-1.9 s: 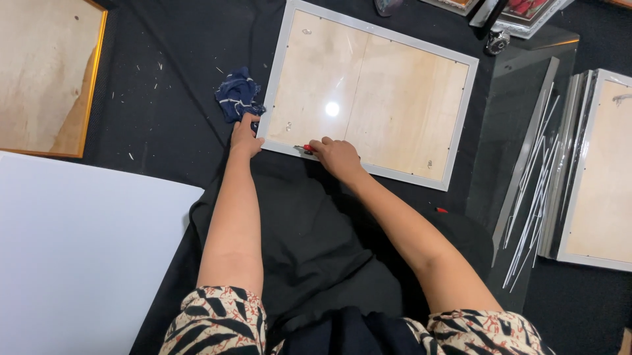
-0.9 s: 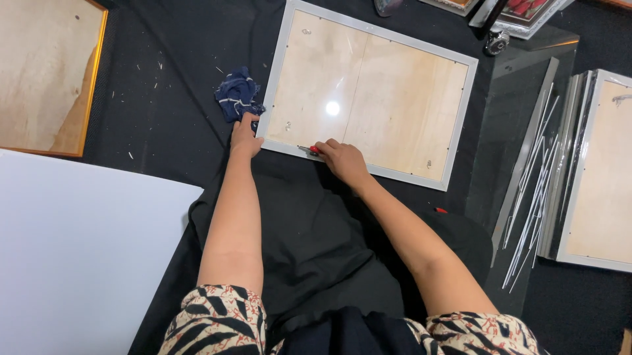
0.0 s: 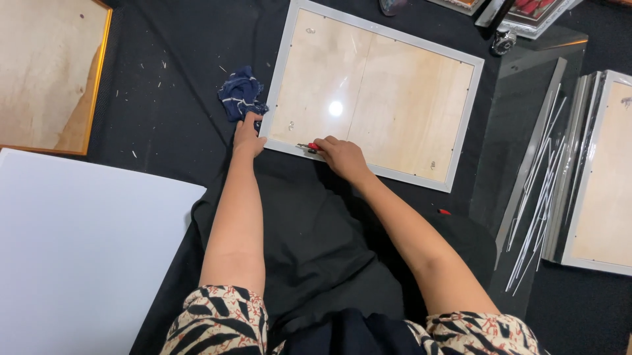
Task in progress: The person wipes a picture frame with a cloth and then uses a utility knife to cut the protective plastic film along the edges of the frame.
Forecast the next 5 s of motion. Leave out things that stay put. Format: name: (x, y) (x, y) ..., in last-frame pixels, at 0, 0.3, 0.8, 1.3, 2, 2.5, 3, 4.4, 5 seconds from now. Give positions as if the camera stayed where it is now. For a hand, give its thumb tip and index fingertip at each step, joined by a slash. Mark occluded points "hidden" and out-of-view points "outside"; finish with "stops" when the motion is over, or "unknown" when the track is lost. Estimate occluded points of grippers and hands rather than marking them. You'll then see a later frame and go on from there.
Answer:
red utility knife: (315, 148) (316, 149) (321, 151) (333, 153) (328, 149) (310, 147) (328, 154) (358, 160) (370, 165)
left hand: (263, 136)/(259, 120) (262, 137)/(259, 120) (261, 136)/(257, 119) (261, 137)/(258, 120) (271, 133)/(259, 119) (282, 131)/(257, 119) (291, 137)/(259, 119) (314, 146)/(291, 112) (314, 145)/(290, 111)
right hand: (320, 152)/(316, 142) (321, 153)/(316, 144) (326, 154)/(322, 146) (339, 157)/(332, 148) (332, 154)/(328, 145) (314, 152)/(310, 143) (333, 158)/(329, 150) (363, 164)/(359, 154) (375, 169)/(371, 159)

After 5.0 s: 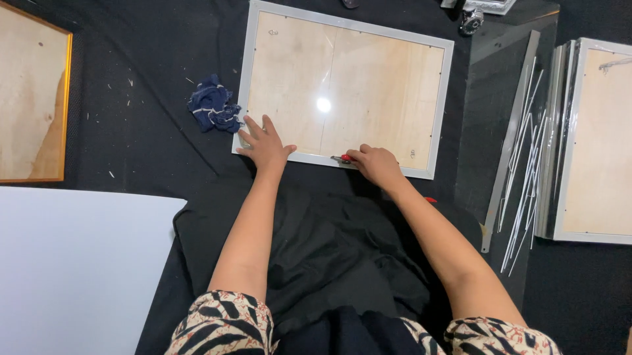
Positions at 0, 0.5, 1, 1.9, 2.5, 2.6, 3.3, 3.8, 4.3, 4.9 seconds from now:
red utility knife: (349, 159) (359, 160) (366, 157) (366, 163) (376, 163) (376, 163) (395, 166) (395, 163) (363, 160) (377, 162)
left hand: (291, 147)/(262, 117) (291, 147)/(262, 117) (291, 146)/(263, 118) (304, 145)/(263, 118) (331, 153)/(298, 119) (331, 153)/(298, 119) (331, 152)/(298, 119) (331, 147)/(297, 119) stops
right hand: (354, 162)/(349, 153) (365, 163)/(359, 155) (370, 162)/(366, 153) (371, 166)/(366, 157) (382, 167)/(377, 159) (381, 166)/(375, 158) (401, 169)/(395, 161) (397, 167)/(394, 159) (368, 165)/(362, 156) (383, 166)/(377, 158)

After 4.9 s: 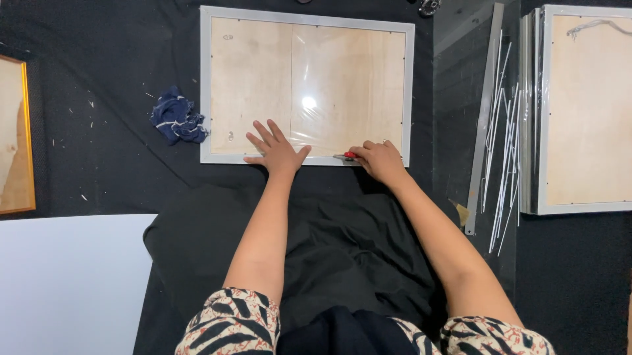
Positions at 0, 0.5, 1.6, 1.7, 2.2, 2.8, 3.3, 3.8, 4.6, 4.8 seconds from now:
red utility knife: (352, 156) (353, 157) (375, 157) (373, 157) (390, 157) (387, 157) (380, 157) (384, 156) (389, 157) (394, 158)
left hand: (306, 146)/(269, 122) (306, 146)/(269, 123) (334, 148)/(297, 122) stops
right hand: (357, 159)/(351, 151) (357, 160)/(351, 153) (380, 159)/(374, 152) (377, 160)/(371, 152) (394, 159)/(388, 152) (391, 159)/(386, 152) (384, 158)/(379, 152) (389, 159)/(382, 152) (392, 159)/(386, 152) (398, 160)/(393, 154)

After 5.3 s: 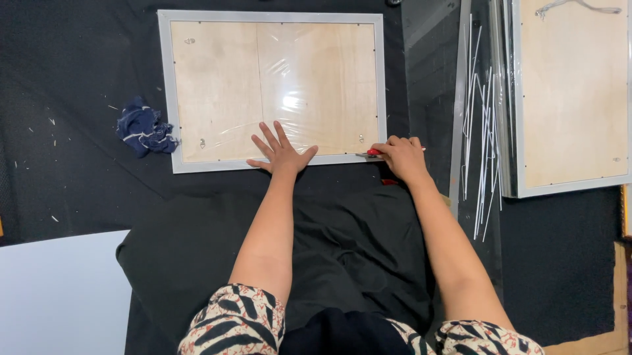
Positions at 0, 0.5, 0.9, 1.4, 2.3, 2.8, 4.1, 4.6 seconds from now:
red utility knife: (375, 152) (379, 152) (387, 151) (396, 151) (399, 130) (386, 132) (207, 33) (198, 34)
left hand: (314, 145)/(276, 123) (314, 145)/(275, 124) (313, 146)/(276, 124) (314, 145)/(276, 124) (302, 170)/(292, 142) (294, 171)/(303, 149) (260, 155)/(247, 135) (261, 154)/(248, 135)
right hand: (379, 155)/(374, 149) (384, 154)/(378, 149) (391, 155)/(386, 149) (400, 155)/(396, 148) (396, 130)/(398, 133) (383, 133)/(384, 136) (211, 38)/(205, 28) (204, 37)/(198, 31)

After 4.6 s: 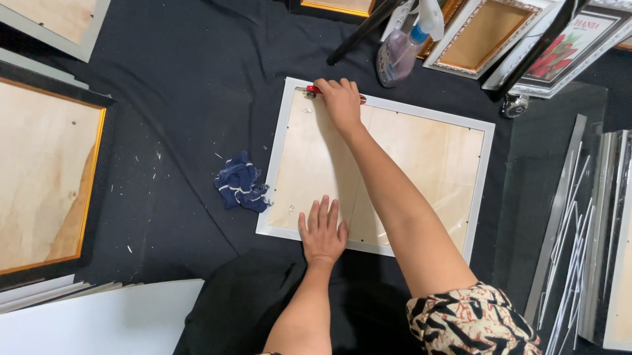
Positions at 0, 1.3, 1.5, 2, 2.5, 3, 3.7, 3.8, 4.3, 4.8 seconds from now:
red utility knife: (315, 90) (313, 91) (313, 88) (313, 89) (319, 90) (332, 94) (335, 94) stops
right hand: (320, 93)/(317, 87) (320, 92)/(316, 86) (320, 93)/(317, 85) (321, 92)/(317, 86) (327, 92)/(323, 86) (337, 93)/(335, 89) (339, 96)/(337, 90) (337, 95)/(334, 89) (347, 99)/(343, 94) (344, 101)/(340, 93)

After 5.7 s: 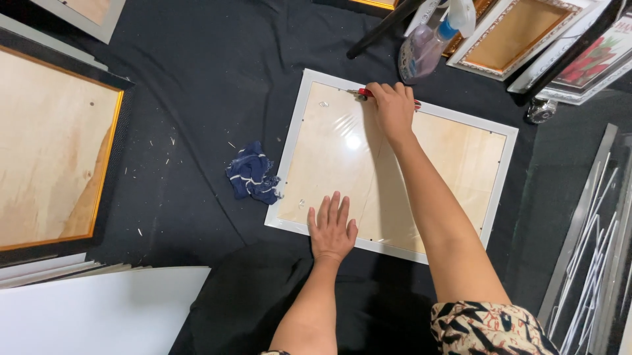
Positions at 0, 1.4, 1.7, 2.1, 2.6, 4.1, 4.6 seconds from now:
red utility knife: (366, 93) (391, 98) (395, 99) (394, 99) (408, 102) (421, 106) (431, 109)
right hand: (371, 96)/(368, 90) (394, 104)/(392, 95) (401, 103)/(397, 95) (399, 104)/(395, 96) (415, 107)/(411, 98) (428, 109)/(424, 103) (437, 111)/(433, 105)

